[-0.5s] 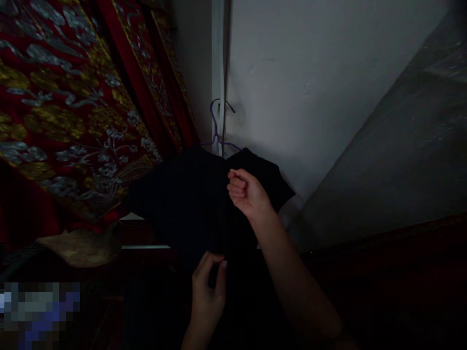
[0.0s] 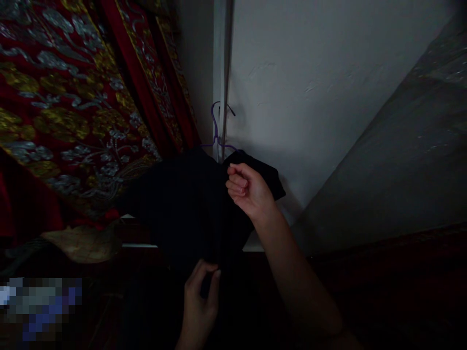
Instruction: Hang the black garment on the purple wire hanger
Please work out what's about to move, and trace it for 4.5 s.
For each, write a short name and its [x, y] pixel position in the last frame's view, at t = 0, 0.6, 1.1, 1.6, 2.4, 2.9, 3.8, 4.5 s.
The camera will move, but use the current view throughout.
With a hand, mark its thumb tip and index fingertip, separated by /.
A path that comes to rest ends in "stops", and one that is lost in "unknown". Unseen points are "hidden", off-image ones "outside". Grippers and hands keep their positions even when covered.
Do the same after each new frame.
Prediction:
black garment: [212, 228] [221, 230] [217, 232] [222, 231] [207, 278] [202, 285] [201, 256] [209, 255]
left hand: [217, 270]/[219, 273] [218, 203]/[221, 189] [188, 165]/[188, 167] [158, 207]/[161, 208] [182, 221]/[185, 225] [210, 246]/[217, 240] [172, 236]/[165, 247] [151, 235]/[162, 232]
right hand: [228, 165]/[233, 176] [238, 189]/[237, 204] [225, 201]/[226, 212] [218, 249]/[221, 265] [216, 261]/[218, 275] [221, 234]/[196, 227] [235, 187]/[232, 187] [237, 193]/[231, 192]

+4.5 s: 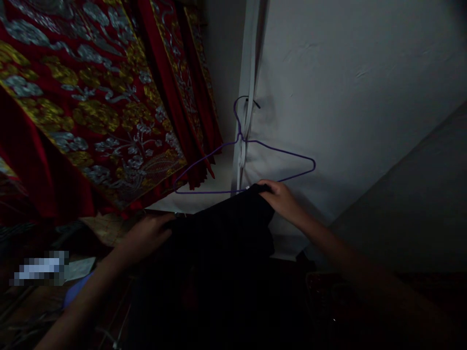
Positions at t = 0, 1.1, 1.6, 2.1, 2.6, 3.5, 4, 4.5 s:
black garment: [226, 258] [230, 248] [239, 241] [250, 241] [238, 238] [211, 256] [165, 308] [230, 232]
purple wire hanger: [241, 140] [236, 139] [236, 138] [237, 136] [237, 137] [167, 165] [146, 205] [274, 135]
left hand: [169, 229]/[179, 227] [193, 164]/[205, 154] [189, 151]/[185, 147] [205, 146]/[216, 130] [193, 151]/[196, 154] [180, 148]/[186, 152] [212, 161]/[227, 176] [160, 192]/[188, 198]
right hand: [259, 194]/[252, 193] [299, 186]/[325, 158] [314, 184]/[316, 182] unknown

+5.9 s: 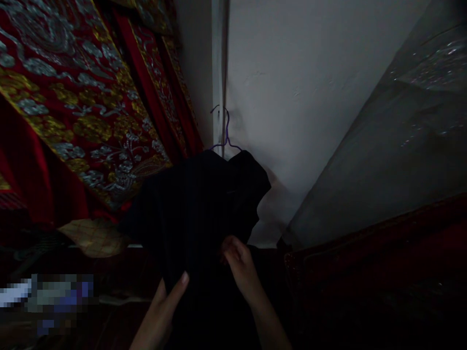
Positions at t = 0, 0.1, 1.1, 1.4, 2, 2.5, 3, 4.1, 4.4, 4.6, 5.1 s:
black garment: [204, 228] [206, 228] [213, 235] [228, 235] [219, 227] [221, 230] [221, 239] [208, 228] [204, 229] [208, 232] [212, 239]
left hand: [186, 266]/[184, 259] [197, 272]/[193, 262] [176, 259]/[154, 251] [224, 262]/[221, 251] [231, 253]/[228, 261] [234, 245]/[231, 252] [229, 172]/[229, 170] [134, 160]/[141, 168] [144, 158]/[148, 163] [151, 166]/[154, 174] [171, 202]/[174, 202]
right hand: [221, 244]/[221, 248] [223, 246]/[224, 250] [230, 258]/[232, 270] [226, 261]/[226, 274] [232, 223]/[226, 234] [234, 166]/[227, 177] [234, 170]/[230, 185] [202, 240]/[202, 249] [207, 234]/[209, 244] [210, 238]/[212, 249] [216, 244]/[215, 255]

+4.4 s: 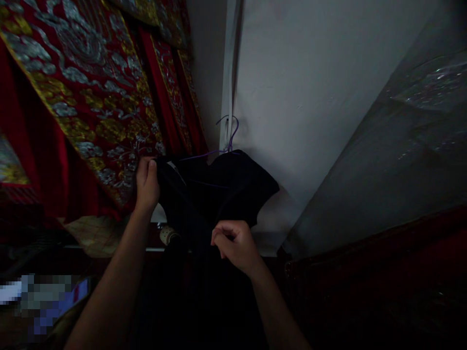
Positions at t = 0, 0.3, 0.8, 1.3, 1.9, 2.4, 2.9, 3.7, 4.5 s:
black garment: [210, 233] [214, 236] [216, 245] [222, 283] [222, 296] [210, 305] [209, 292] [207, 264] [231, 259]
left hand: [155, 162]/[158, 167] [161, 170]/[163, 178] [176, 206]/[179, 206] [215, 210]/[215, 218] [258, 251]/[262, 255] [221, 245]/[221, 269] [209, 238]/[197, 248] [185, 219]/[179, 231] [163, 187]/[175, 179]
right hand: [214, 238]/[216, 248] [217, 242]/[218, 253] [222, 249]/[220, 260] [241, 259]/[242, 273] [249, 206]/[236, 230] [215, 296]/[214, 291] [220, 227]/[214, 226] [239, 188]/[233, 190] [263, 201]/[266, 208]

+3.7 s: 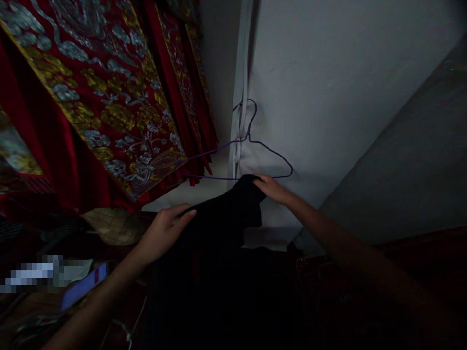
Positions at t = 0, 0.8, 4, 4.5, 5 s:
black garment: [219, 258] [245, 255] [250, 237] [272, 243] [189, 272]
purple wire hanger: [247, 140] [247, 140] [247, 140] [253, 131] [186, 202]
left hand: [196, 211]/[189, 224] [172, 178]/[185, 169] [203, 164]/[202, 162] [234, 135]/[242, 142] [193, 213]/[176, 228]
right hand: [252, 180]/[245, 182] [280, 195]/[284, 202] [324, 159]/[307, 172] [351, 193]/[334, 212] [253, 201]/[246, 189]

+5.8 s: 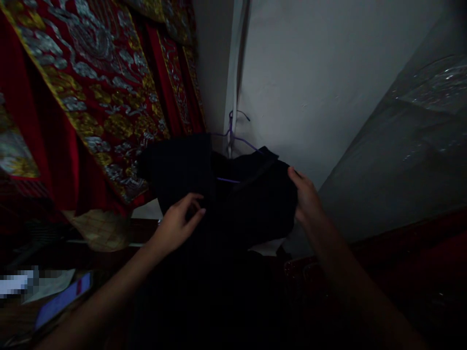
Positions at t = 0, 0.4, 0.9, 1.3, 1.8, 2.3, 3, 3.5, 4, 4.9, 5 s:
black garment: [223, 228] [226, 231] [220, 240] [218, 235] [221, 234] [228, 230] [228, 227] [230, 228] [221, 236] [221, 289] [227, 273]
left hand: [205, 209]/[205, 200] [207, 196]/[206, 208] [215, 232]/[213, 247] [214, 236]/[215, 253] [217, 237]/[221, 246] [227, 243]/[229, 243] [224, 186]/[224, 172] [198, 149]/[199, 153] [169, 207]/[173, 212] [208, 219]/[215, 218] [213, 229]/[214, 236]
right hand: [286, 165]/[280, 168] [288, 175]/[283, 175] [228, 248]/[227, 244] [228, 244]/[229, 248] [231, 243]/[232, 249] [228, 232]/[225, 239] [237, 173]/[236, 179] [229, 194]/[231, 200] [227, 231]/[228, 236] [219, 226]/[211, 226] [232, 205]/[221, 203]

